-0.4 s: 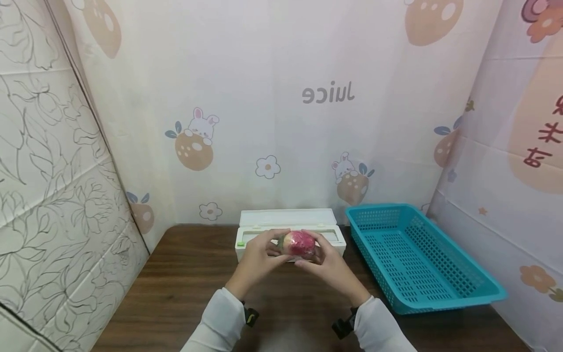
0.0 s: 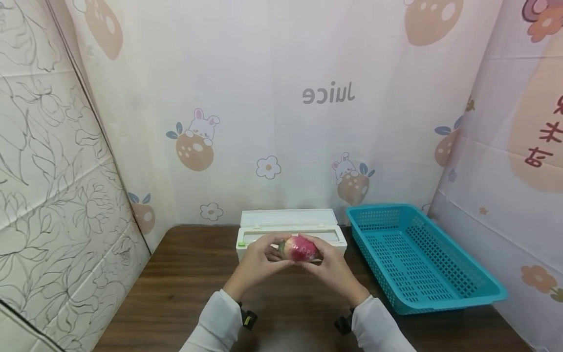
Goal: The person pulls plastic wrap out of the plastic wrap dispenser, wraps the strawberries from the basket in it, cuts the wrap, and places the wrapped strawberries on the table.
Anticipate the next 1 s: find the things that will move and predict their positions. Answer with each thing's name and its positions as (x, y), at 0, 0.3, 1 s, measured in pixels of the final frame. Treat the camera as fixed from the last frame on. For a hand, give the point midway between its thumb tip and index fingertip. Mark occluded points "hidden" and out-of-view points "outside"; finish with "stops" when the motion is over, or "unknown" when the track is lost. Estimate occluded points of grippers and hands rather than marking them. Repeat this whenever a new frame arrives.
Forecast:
red strawberry wrapped in plastic wrap: (298, 248) (298, 257) (292, 279)
left hand: (302, 251) (302, 258) (297, 280)
right hand: (306, 251) (304, 257) (301, 279)

